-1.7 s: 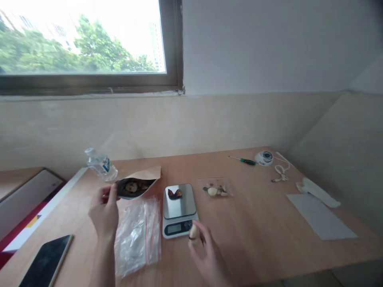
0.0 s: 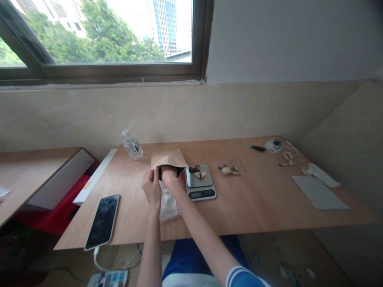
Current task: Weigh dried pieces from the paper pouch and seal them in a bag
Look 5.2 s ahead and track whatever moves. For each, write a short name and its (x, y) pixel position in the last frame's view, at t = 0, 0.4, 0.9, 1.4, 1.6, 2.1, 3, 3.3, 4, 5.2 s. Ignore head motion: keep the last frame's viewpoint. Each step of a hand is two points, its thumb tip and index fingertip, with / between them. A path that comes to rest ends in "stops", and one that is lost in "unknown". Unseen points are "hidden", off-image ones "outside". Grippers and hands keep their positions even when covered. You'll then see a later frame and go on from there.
brown paper pouch with red label: (169, 163) (169, 163) (164, 154) (164, 151) (164, 151) (164, 151) (166, 151) (170, 162) (170, 166) (164, 157)
round pale dried slice: hidden (160, 171) (192, 186) (194, 181) stops
left hand: (157, 170)/(160, 171) (153, 166)/(155, 167) (146, 150)/(141, 147) (158, 188)/(160, 185) (165, 197)/(168, 196) (165, 197)/(169, 196) (153, 134)/(152, 134) (160, 156)/(160, 157) (163, 172)/(165, 171) (145, 153)/(141, 148)
right hand: (151, 162)/(155, 160) (157, 172)/(161, 167) (194, 189)/(193, 180) (225, 196)/(221, 193) (231, 197)/(228, 196) (227, 198)/(223, 198) (224, 196)/(219, 196) (185, 178)/(175, 175) (171, 173)/(169, 174) (223, 187)/(220, 184)

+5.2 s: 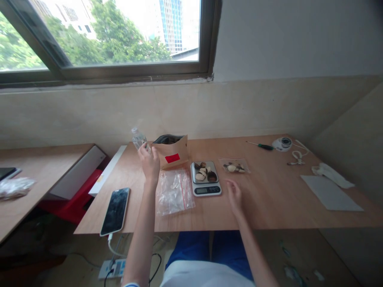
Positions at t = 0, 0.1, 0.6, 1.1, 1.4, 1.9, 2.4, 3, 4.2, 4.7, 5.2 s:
clear zip bag with red seal: hidden hidden hidden hidden (178, 189) (178, 181) (193, 171) (186, 175) (190, 181) (193, 179) (190, 177)
pile of empty clear zip bags: (175, 191) (175, 191) (175, 191) (175, 191) (175, 191) (169, 201) (164, 205) stops
round pale dried slice: (200, 177) (200, 177) (200, 177) (200, 177) (200, 177) (200, 177) (199, 176) (199, 176) (193, 173) hidden hidden
left hand: (154, 149)/(150, 144) (158, 161)/(156, 156) (181, 189)/(183, 188) (187, 191)/(184, 190) (182, 191)/(183, 194) (185, 190)/(185, 191) (184, 178)/(183, 183) (184, 177)/(185, 172) (184, 176)/(186, 179) (185, 175)/(187, 177) (181, 178)/(181, 182)
right hand: (228, 183)/(225, 181) (235, 187)/(231, 186) (233, 188)/(230, 188) (231, 188)/(228, 188) (231, 188)/(228, 189) (187, 189)/(185, 184) (205, 182)/(204, 183) (204, 178)/(202, 171) (199, 166)/(192, 167) (197, 175)/(191, 183) (195, 171)/(195, 162)

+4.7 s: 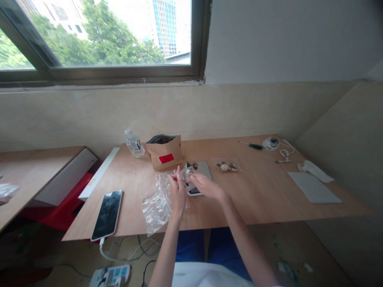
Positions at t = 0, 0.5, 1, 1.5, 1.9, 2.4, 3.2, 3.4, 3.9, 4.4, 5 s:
clear zip bag with red seal: (186, 179) (183, 176) (183, 179) (182, 181) (181, 183) (184, 195) (199, 196) (203, 198) (199, 188) (200, 189) (197, 196)
round pale dried slice: hidden hidden hidden hidden (183, 184) (188, 196) (201, 194) (206, 199) (200, 187) (205, 187) (207, 197)
right hand: (191, 174)/(184, 182) (189, 171)/(189, 162) (188, 177)/(191, 170) (190, 167)/(191, 161) (199, 173)/(192, 170) (198, 181)/(196, 181) (218, 186)/(216, 188) (216, 188)/(214, 189) (216, 178)/(214, 179) (205, 190)/(208, 177) (213, 187)/(208, 178)

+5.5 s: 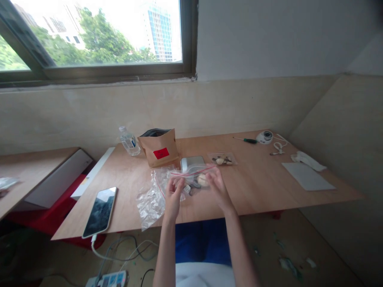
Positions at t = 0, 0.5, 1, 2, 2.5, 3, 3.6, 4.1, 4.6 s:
clear zip bag with red seal: (194, 181) (195, 185) (197, 189) (197, 181) (198, 185) (198, 185) (194, 184) (196, 186) (197, 184)
left hand: (182, 179)/(183, 177) (190, 185)/(190, 177) (176, 177)/(183, 185) (180, 171)/(182, 173) (179, 178)/(178, 178) (177, 180)/(176, 181) (177, 179)/(178, 179) (179, 180)/(179, 180) (184, 179)/(185, 179)
right hand: (208, 174)/(206, 166) (204, 182)/(205, 172) (215, 176)/(204, 180) (215, 171)/(209, 171) (217, 172)/(214, 173) (217, 174)/(215, 175) (207, 176)/(205, 175) (211, 175)/(209, 175) (212, 174)/(211, 175)

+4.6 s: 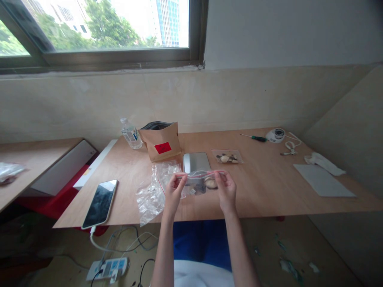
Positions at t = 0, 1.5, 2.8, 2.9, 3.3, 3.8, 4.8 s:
clear zip bag with red seal: (199, 183) (195, 189) stops
round pale dried slice: (211, 183) (206, 190) (203, 191) (203, 191) (203, 191) hidden hidden
right hand: (216, 173)/(215, 174) (205, 179)/(201, 176) (201, 179)/(199, 179) (201, 180)/(198, 179) (200, 179)/(196, 179) (202, 178)/(200, 177) (196, 181)/(195, 180)

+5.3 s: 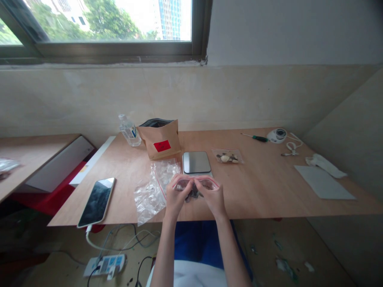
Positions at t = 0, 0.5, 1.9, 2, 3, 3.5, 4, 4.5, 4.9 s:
brown paper pouch with red label: (160, 139) (160, 139) (160, 139) (160, 139) (164, 145) (166, 157) (169, 156) stops
clear zip bag with red seal: (193, 189) (194, 188) (234, 176) (233, 178) (230, 161) stops
round pale dried slice: hidden (202, 189) hidden hidden (237, 160) stops
left hand: (192, 181)/(192, 181) (189, 178)/(190, 178) (156, 141)/(151, 128) (155, 133)/(150, 119) (157, 135)/(156, 126) (156, 157)/(158, 153) (167, 163)/(170, 159) (168, 163)/(171, 159) (165, 160)/(167, 156)
right hand: (195, 181)/(195, 180) (201, 176)/(197, 177) (249, 162)/(250, 163) (241, 167)/(250, 162) (200, 169)/(197, 156) (165, 181)/(163, 176) (164, 168)/(159, 162) (164, 166)/(162, 163) (172, 171)/(169, 170)

